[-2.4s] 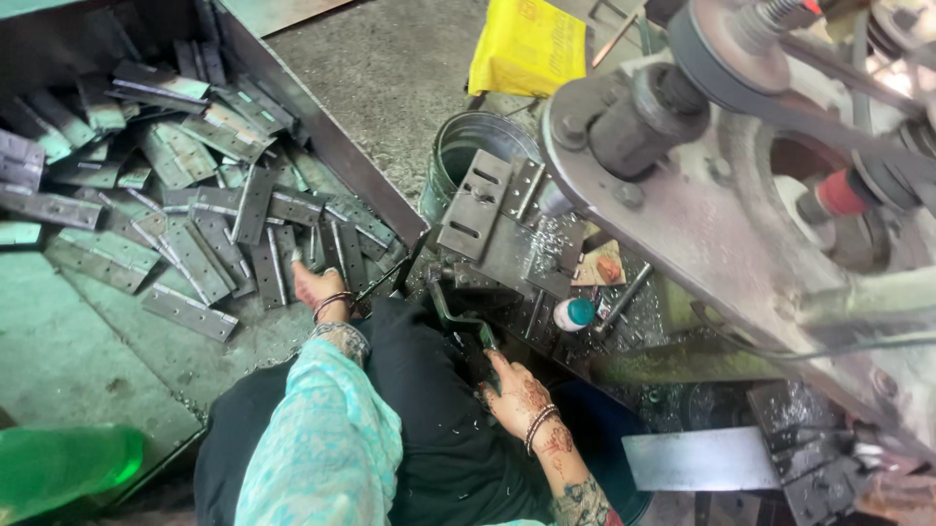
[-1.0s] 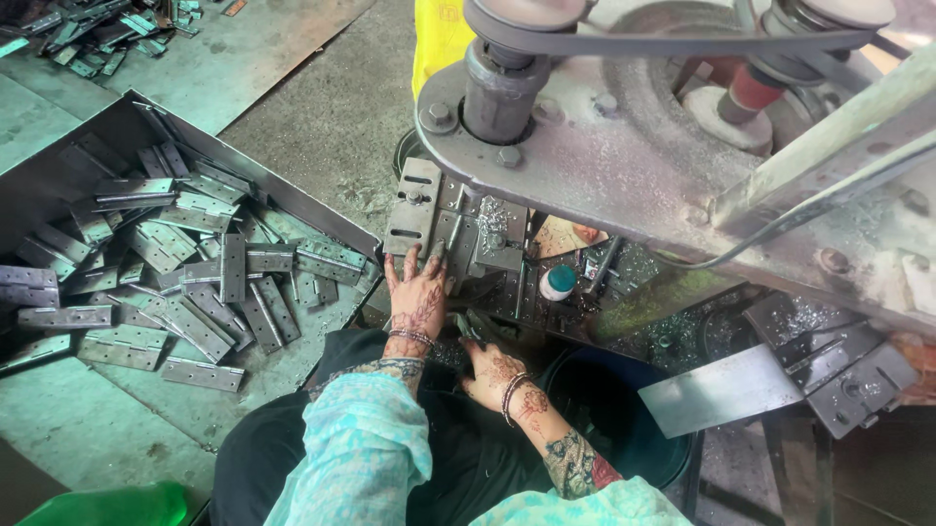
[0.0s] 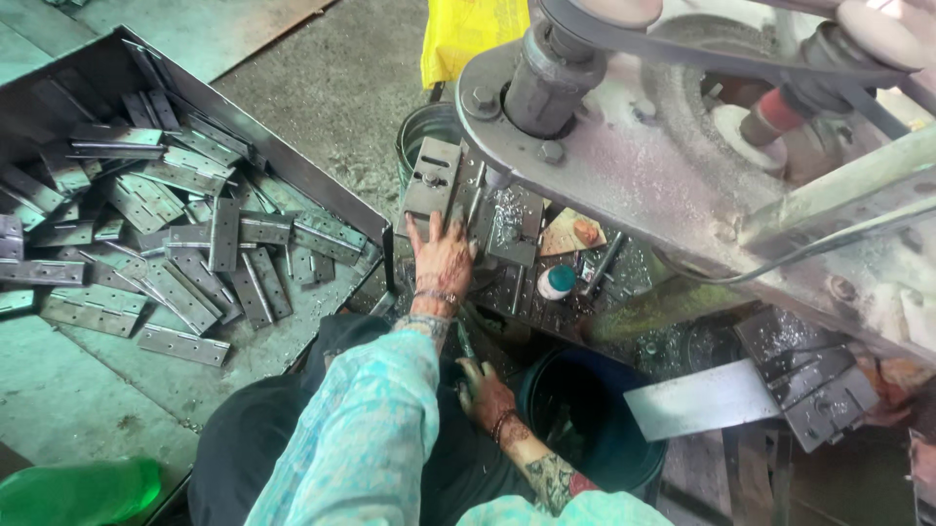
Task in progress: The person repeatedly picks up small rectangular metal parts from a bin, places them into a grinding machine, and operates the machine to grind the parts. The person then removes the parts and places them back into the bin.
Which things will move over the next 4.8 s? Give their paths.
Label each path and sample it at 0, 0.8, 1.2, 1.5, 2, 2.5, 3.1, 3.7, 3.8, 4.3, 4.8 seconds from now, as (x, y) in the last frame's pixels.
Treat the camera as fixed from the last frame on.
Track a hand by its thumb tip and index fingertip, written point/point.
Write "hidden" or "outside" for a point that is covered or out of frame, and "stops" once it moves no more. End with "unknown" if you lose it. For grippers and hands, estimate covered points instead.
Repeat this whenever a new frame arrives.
metal hinge: (475, 209) (476, 212) (472, 207) (474, 202) (471, 195) (476, 182) (465, 239) (468, 257) (484, 265) (472, 249) (470, 230)
bent metal machine lever: (467, 351) (467, 356) (465, 336) (464, 353) (463, 336) (462, 345) (466, 330) stops
left hand: (470, 253)/(464, 237) (462, 250)/(459, 230) (461, 254)/(459, 233) (464, 245)/(466, 226) (457, 232)/(459, 212) (466, 217)/(466, 194) (453, 288)/(451, 269) (443, 269)/(439, 249) (444, 268)/(444, 249) (451, 263)/(449, 230) (461, 276)/(460, 245)
right hand: (459, 397)/(458, 368) (460, 392)/(458, 365) (470, 378)/(469, 345) (460, 396)/(456, 368) (471, 371)/(469, 344) (461, 387)/(456, 365) (468, 362)/(465, 340) (498, 321)/(508, 290) (509, 304)/(516, 280) (484, 290)/(485, 266) (469, 376)/(482, 328)

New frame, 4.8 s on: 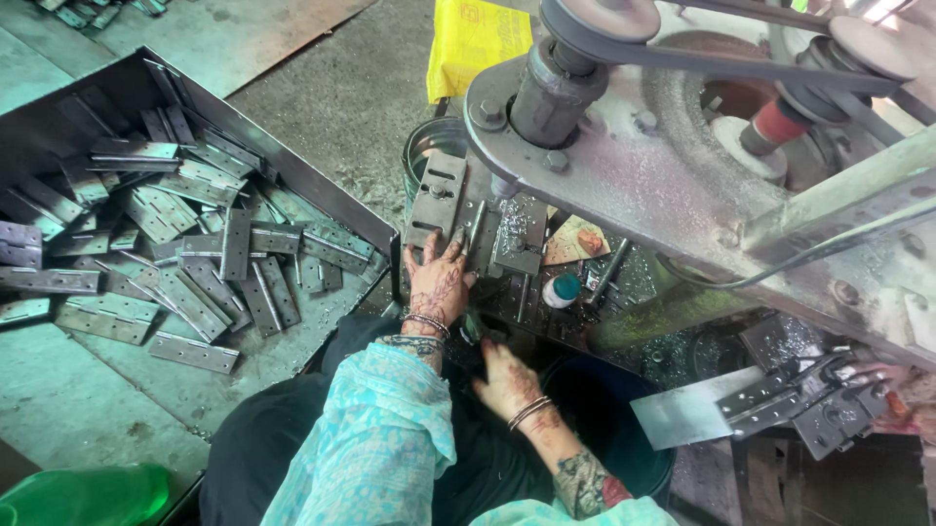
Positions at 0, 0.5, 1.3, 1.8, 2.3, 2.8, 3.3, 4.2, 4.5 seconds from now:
metal hinge: (475, 234) (476, 233) (480, 225) (483, 201) (483, 204) (483, 196) (484, 206) (478, 184) (478, 184)
bent metal machine lever: (474, 332) (477, 337) (475, 331) (476, 344) (478, 341) (473, 341) (472, 368) (469, 324) (465, 322)
left hand: (467, 280)/(466, 249) (467, 275)/(469, 254) (464, 260)/(467, 239) (471, 255)/(469, 234) (475, 255)/(475, 227) (476, 252)/(471, 229) (479, 245)/(472, 225) (311, 301)/(297, 289) (329, 286)/(304, 276)
right hand: (477, 380)/(489, 331) (478, 391)/(490, 340) (480, 377)/(484, 334) (474, 397)/(482, 360) (481, 387)/(483, 348) (479, 388)/(476, 350) (471, 403)/(467, 373) (481, 359)/(479, 324) (481, 363)/(477, 326)

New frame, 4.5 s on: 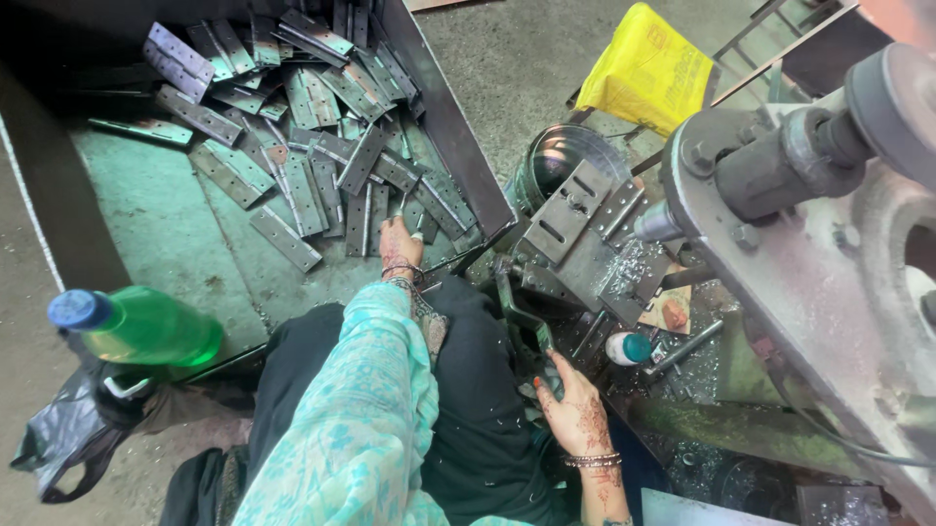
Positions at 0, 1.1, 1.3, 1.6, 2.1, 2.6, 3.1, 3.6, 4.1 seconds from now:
metal hinge: (411, 216) (509, 217) (595, 255) (618, 287) (613, 265) (614, 255) (609, 259) (619, 245) (608, 246)
bent metal machine lever: (544, 340) (547, 351) (548, 347) (548, 358) (546, 348) (539, 348) (532, 352) (528, 364) (532, 356)
left hand: (416, 236)/(399, 217) (457, 214)/(432, 174) (533, 263)/(550, 240) (563, 334)/(587, 317) (555, 302)/(570, 278) (566, 294)/(584, 275) (557, 286)/(566, 262) (572, 272)/(571, 258) (571, 282)/(565, 272)
right hand: (540, 386)/(551, 349) (533, 380)/(549, 352) (536, 381)/(551, 351) (533, 383)/(549, 353) (526, 387)/(552, 347) (523, 399)/(541, 362) (517, 401)/(530, 368) (507, 401)/(517, 370) (521, 386)/(532, 356)

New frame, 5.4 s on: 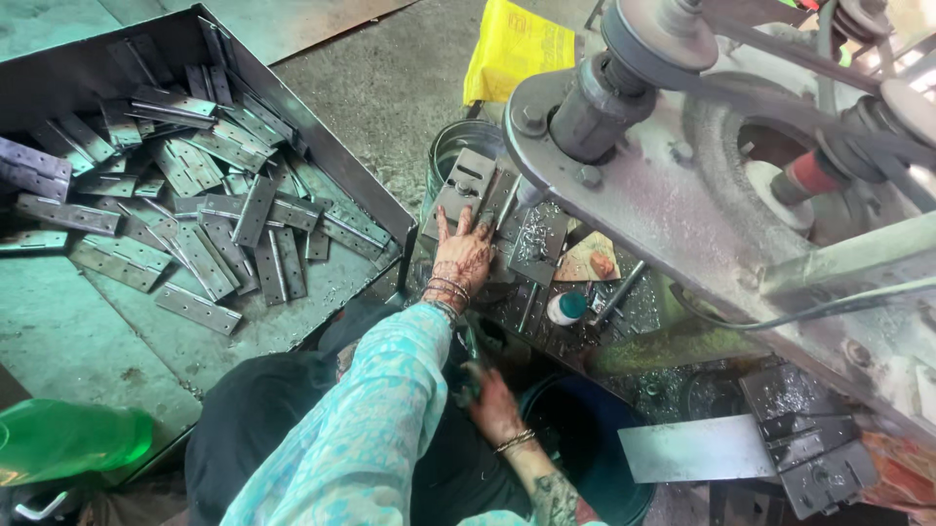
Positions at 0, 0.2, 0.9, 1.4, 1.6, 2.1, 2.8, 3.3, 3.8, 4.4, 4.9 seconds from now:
metal hinge: (506, 203) (502, 204) (506, 194) (502, 200) (504, 207) (491, 234) (484, 268) (526, 269) (488, 247) (492, 235) (490, 238)
left hand: (486, 244)/(490, 220) (484, 241)/(489, 220) (491, 232)/(491, 211) (482, 252)/(485, 229) (491, 231)/(494, 214) (478, 286)/(473, 274) (462, 278)/(466, 258) (469, 252)/(471, 224) (473, 282)/(471, 251) (473, 285)/(481, 256) (479, 278)/(475, 255)
right hand: (465, 388)/(465, 358) (476, 378)/(474, 350) (471, 387)/(469, 358) (474, 378)/(474, 348) (469, 382)/(472, 354) (469, 374)/(468, 347) (498, 333)/(514, 300) (548, 298)/(563, 281) (477, 318)/(488, 278) (468, 386)/(472, 345) (466, 383)/(480, 338)

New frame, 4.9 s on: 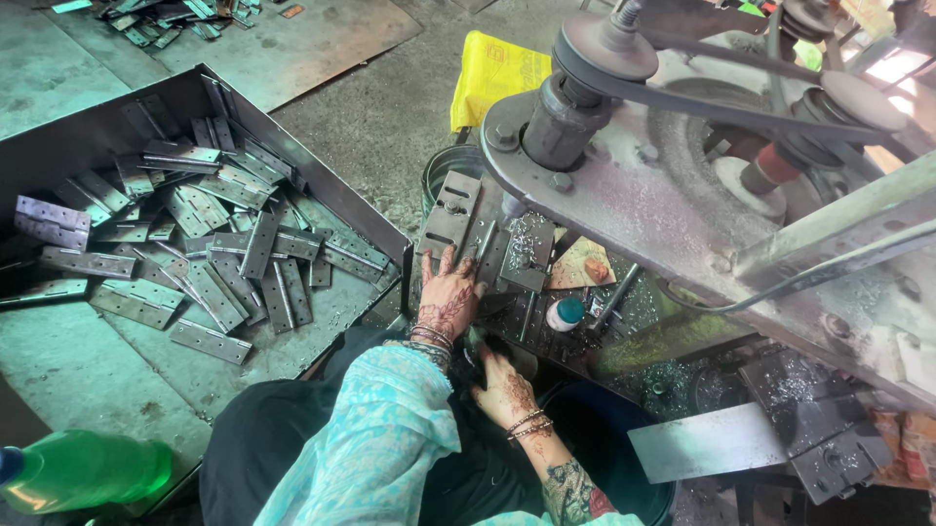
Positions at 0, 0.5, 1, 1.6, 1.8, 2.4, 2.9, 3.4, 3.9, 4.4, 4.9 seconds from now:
metal hinge: (486, 248) (486, 242) (488, 243) (490, 239) (490, 236) (488, 242) (488, 244) (484, 239) (489, 244) (488, 232) (489, 228)
left hand: (478, 287)/(472, 265) (469, 281)/(475, 261) (474, 282)/(478, 256) (473, 277)/(479, 261) (476, 277)/(480, 261) (478, 286)/(482, 270) (479, 285)/(483, 271) (479, 285)/(483, 272) (480, 285)/(483, 265) (472, 264)/(478, 248) (470, 267)/(476, 246)
right hand: (472, 388)/(483, 344) (473, 388)/(492, 347) (472, 399)/(489, 352) (472, 395)/(486, 344) (472, 407)/(488, 356) (471, 402)/(484, 355) (478, 383)/(486, 340) (469, 407)/(480, 363) (469, 406)/(480, 371) (480, 374)/(484, 338) (468, 396)/(482, 355)

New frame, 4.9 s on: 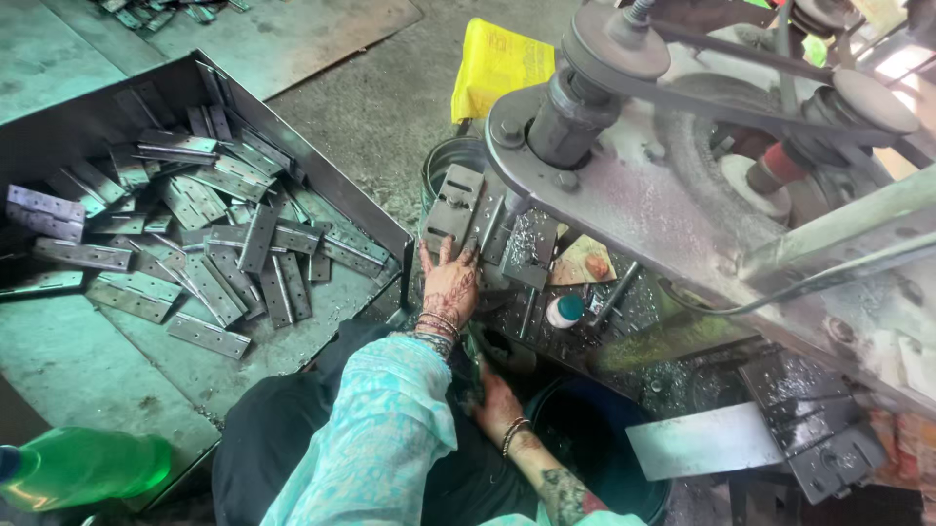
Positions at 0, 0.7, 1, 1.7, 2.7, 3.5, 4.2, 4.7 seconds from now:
metal hinge: (491, 228) (491, 212) (492, 210) (498, 204) (498, 204) (498, 204) hidden hidden
metal hinge: (284, 289) (284, 289) (284, 289) (284, 289) (288, 285) (442, 251) (501, 238) (504, 236)
bent metal machine lever: (472, 349) (469, 349) (472, 339) (478, 340) (475, 336) (487, 332) stops
left hand: (472, 268)/(478, 247) (481, 255)/(486, 231) (477, 240)/(483, 220) (369, 259)/(355, 235) (297, 312)/(255, 302) (406, 274)/(383, 236) (482, 289)/(482, 253) (483, 285)/(487, 253)
right hand: (469, 397)/(482, 356) (468, 390)/(476, 356) (478, 375)/(475, 347) (479, 374)/(483, 344) (475, 374)/(479, 342) (481, 371)/(487, 341) (483, 379)/(491, 338) (483, 380)/(487, 344)

